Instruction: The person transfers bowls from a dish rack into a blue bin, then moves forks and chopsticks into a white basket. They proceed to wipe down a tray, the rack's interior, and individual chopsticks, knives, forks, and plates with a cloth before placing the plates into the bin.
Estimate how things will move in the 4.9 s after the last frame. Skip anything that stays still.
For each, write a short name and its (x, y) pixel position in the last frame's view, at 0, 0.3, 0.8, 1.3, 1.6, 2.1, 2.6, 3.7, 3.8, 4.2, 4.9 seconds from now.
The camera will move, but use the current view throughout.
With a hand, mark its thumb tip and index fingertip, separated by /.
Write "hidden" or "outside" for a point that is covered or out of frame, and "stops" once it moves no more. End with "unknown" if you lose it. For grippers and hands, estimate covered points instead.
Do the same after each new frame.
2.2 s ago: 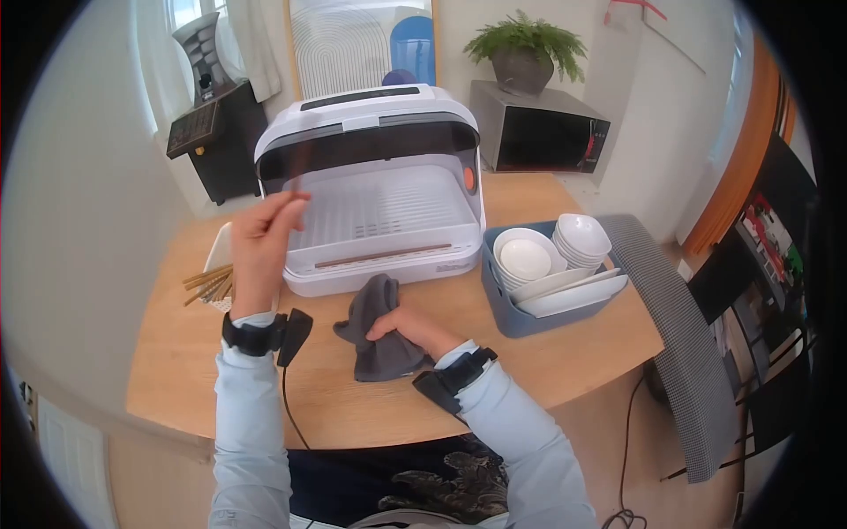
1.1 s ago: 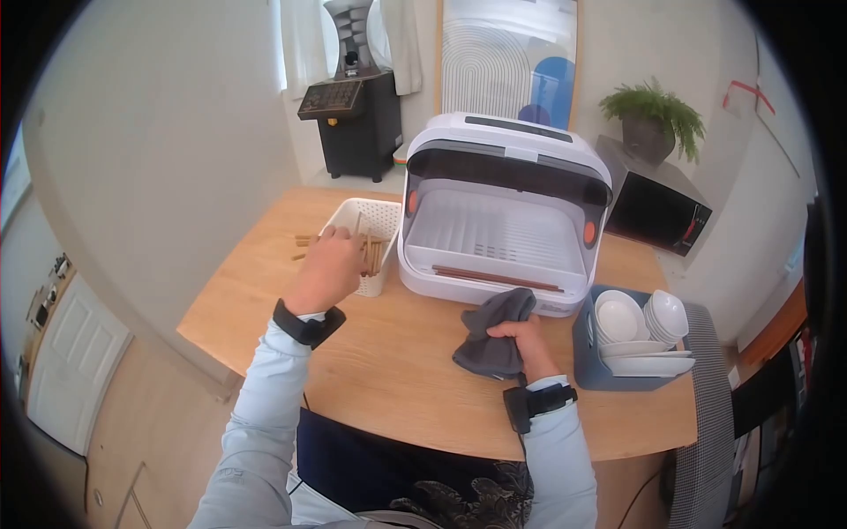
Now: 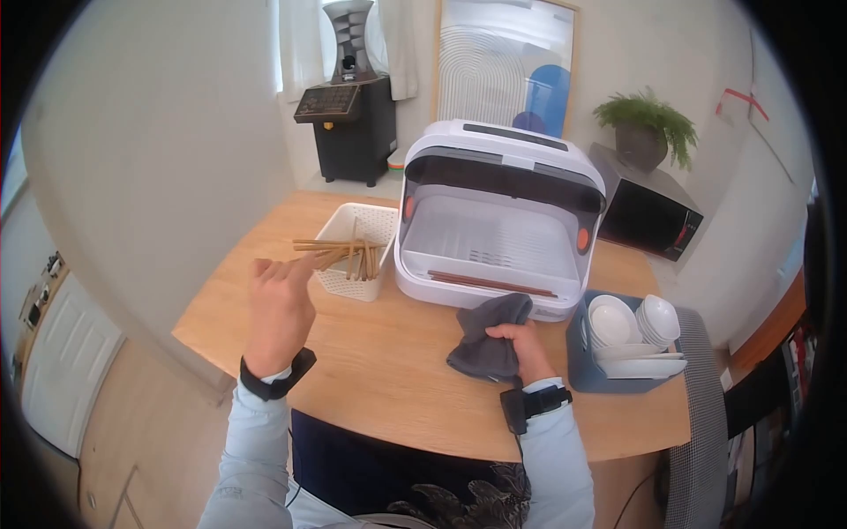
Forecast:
gray cloth: (486, 339) (486, 327) (506, 319) (544, 307) (554, 309) (499, 321) (541, 307) (490, 327) (493, 326) (552, 303) (491, 326)
light bamboo chopstick: (318, 257) (414, 239) (536, 301) (506, 306) (502, 309) (523, 303) (516, 306) (531, 296) (531, 297) (520, 301) (524, 301)
left hand: (295, 280)/(314, 257) (355, 278)/(367, 255) (479, 322)/(481, 319) (443, 310)/(444, 318) (443, 316)/(441, 330) (461, 320)/(458, 333) (448, 312)/(448, 328) (466, 316)/(459, 340) (467, 317)/(458, 341) (447, 299)/(444, 319) (464, 329)/(461, 331)
right hand: (492, 329)/(497, 315) (503, 310)/(495, 303) (522, 314)/(505, 309) (566, 304)/(554, 292) (576, 301)/(567, 286) (509, 311)/(495, 304) (559, 297)/(546, 287) (493, 316)/(482, 312) (500, 313)/(490, 309) (571, 293)/(563, 282) (495, 312)/(488, 308)

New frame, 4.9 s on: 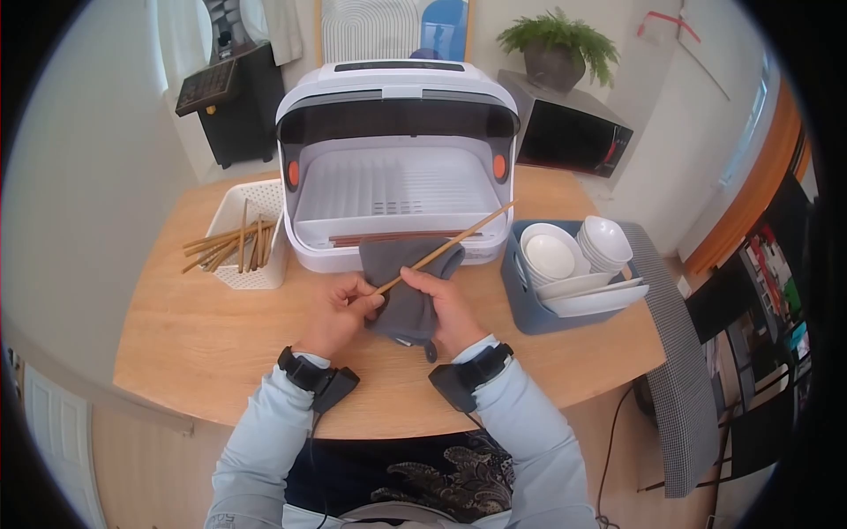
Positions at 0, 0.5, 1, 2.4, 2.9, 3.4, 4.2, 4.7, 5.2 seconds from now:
gray cloth: (406, 288) (454, 254) (413, 285) (400, 302) (401, 302) (402, 300) (405, 299) (407, 288) (434, 275)
light bamboo chopstick: (441, 250) (438, 252) (446, 250) (413, 236) hidden hidden hidden hidden hidden
dark brown chopstick: hidden hidden hidden hidden hidden hidden (213, 250) (235, 240) (473, 245)
left hand: (379, 298)/(375, 301) (354, 275)/(358, 294) (374, 294)/(371, 304) (342, 245)/(346, 232) (256, 277)/(259, 255) (239, 277)/(246, 264) (209, 258)/(207, 253) (158, 264)/(170, 258) (404, 280)/(404, 283)
right hand: (406, 272)/(399, 267) (468, 239)/(466, 226) (415, 267)/(409, 259) (398, 292)/(396, 274) (401, 287)/(402, 272) (404, 286)/(408, 271) (405, 284)/(412, 269) (419, 273)/(409, 264) (448, 255)/(432, 246)

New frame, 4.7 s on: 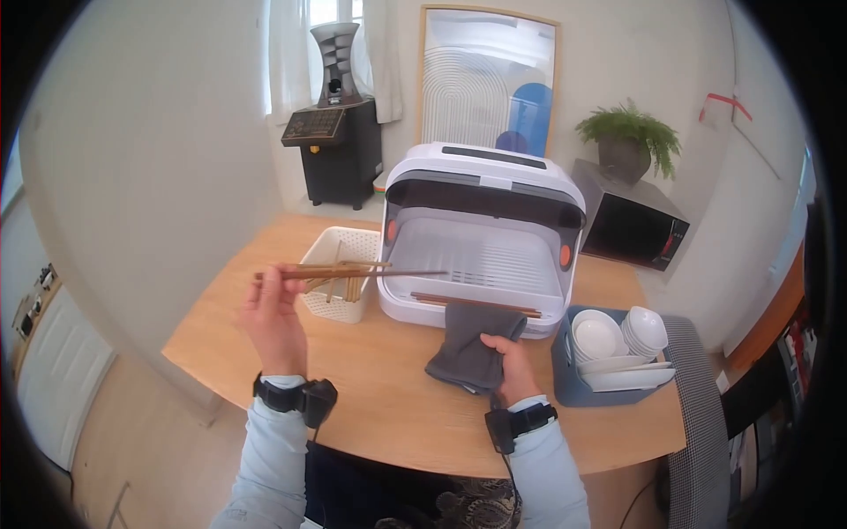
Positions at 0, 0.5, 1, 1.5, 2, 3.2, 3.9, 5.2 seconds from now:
gray cloth: (471, 346) (497, 339) (525, 328) (479, 348) (535, 326) (496, 339) (476, 347) (578, 318)
dark brown chopstick: (351, 274) (533, 319) (501, 325) (516, 323) (489, 327) (520, 320) (527, 304) (465, 304)
left hand: (279, 272)/(290, 271) (472, 338)/(471, 341) (434, 328)/(432, 337) (455, 342)/(457, 355) (428, 325)/(432, 335) (455, 343)/(457, 355) (467, 345)/(456, 356) (398, 292)/(395, 295)
right hand: (485, 336)/(477, 327) (511, 325)/(499, 316) (549, 312)/(540, 300) (493, 327)/(479, 320) (568, 311)/(554, 298) (518, 316)/(510, 305) (485, 327)/(469, 328) (608, 313)/(606, 297)

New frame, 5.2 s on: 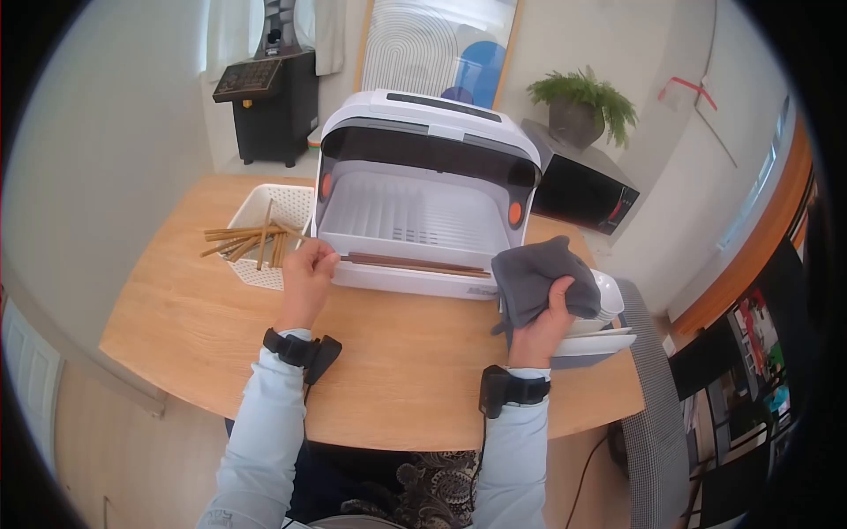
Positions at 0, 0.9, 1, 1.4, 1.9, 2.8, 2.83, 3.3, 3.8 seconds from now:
gray cloth: (537, 280) (493, 284) (493, 284) (490, 286) (463, 288) (441, 289) (439, 292) (451, 297) (476, 286)
light bamboo chopstick: hidden hidden hidden hidden (296, 201) (475, 250) (475, 252) (474, 287) (433, 288)
left hand: (335, 254)/(333, 258) (260, 240)/(258, 236) (273, 241)/(273, 237) (296, 241)/(301, 237) (276, 229)/(278, 212) (411, 295)/(417, 293) (410, 297)/(416, 295) (400, 302)/(403, 309) (359, 289)/(361, 298)
right hand: (571, 277)/(567, 259) (518, 270)/(517, 257) (516, 270)/(516, 258) (514, 269)/(512, 259) (497, 270)/(481, 260) (451, 310)/(444, 278) (447, 309)/(441, 278) (460, 294)/(460, 272) (493, 279)/(490, 262)

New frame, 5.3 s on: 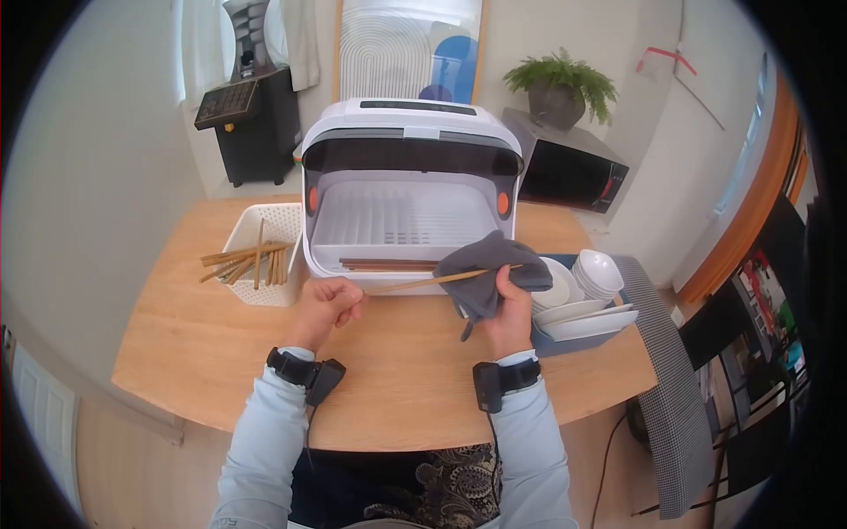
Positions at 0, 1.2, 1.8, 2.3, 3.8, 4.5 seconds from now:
gray cloth: (484, 272) (406, 346) (424, 304) (422, 298) (437, 298) (415, 328)
light bamboo chopstick: (438, 280) (300, 253) (421, 307) (401, 310) (447, 281) (414, 252)
left hand: (359, 290)/(361, 302) (309, 254)/(324, 267) (408, 325)/(413, 333) (394, 320)/(398, 326) (396, 313)/(401, 323) (375, 286)/(375, 293)
right hand: (501, 265)/(498, 250) (398, 330)/(395, 322) (427, 294)/(423, 285) (441, 290)/(426, 280) (451, 284)/(447, 272) (413, 307)/(401, 302)

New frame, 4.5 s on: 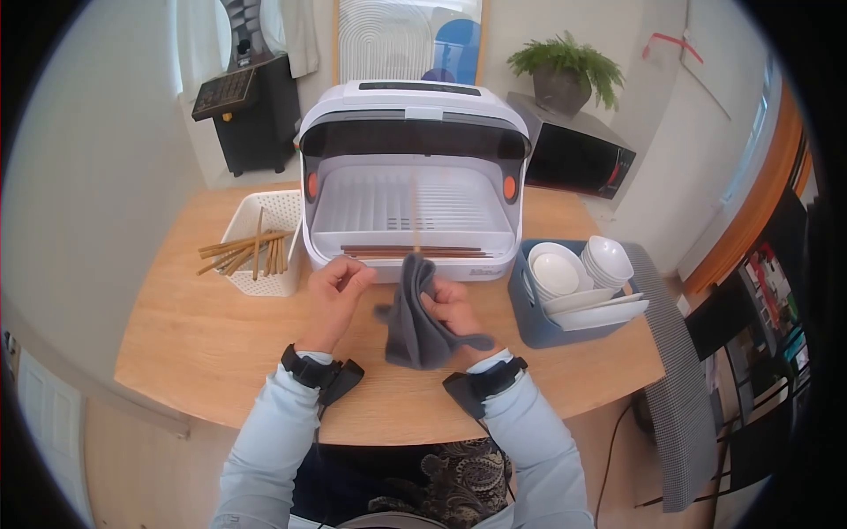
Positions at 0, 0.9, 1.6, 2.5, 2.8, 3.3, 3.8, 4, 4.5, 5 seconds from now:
gray cloth: (418, 317) (418, 338) (443, 293) (420, 299) (416, 300) (417, 292) (435, 283) (431, 289) (459, 274) (452, 278)
light bamboo chopstick: (417, 238) (361, 190) (439, 251) hidden hidden hidden hidden hidden hidden hidden
light bamboo chopstick: hidden hidden hidden hidden (247, 242) (308, 197) (459, 253) (462, 261) (442, 273) (443, 278)
left hand: (376, 274)/(376, 282) (360, 203)/(365, 201) (424, 256)/(420, 252) (297, 234)/(290, 232) (257, 257)/(252, 260) (265, 250)/(267, 248) (405, 289)/(409, 290) (408, 297)/(409, 302) (378, 292)/(380, 300) (384, 293)/(383, 310)
right hand: (416, 295)/(403, 290) (407, 319)/(391, 314) (464, 261)/(444, 258) (433, 286)/(439, 278) (431, 287)/(438, 280) (437, 277)/(438, 276) (458, 282)/(447, 269) (448, 281)/(440, 272) (486, 261)/(475, 253) (484, 258)/(468, 254)

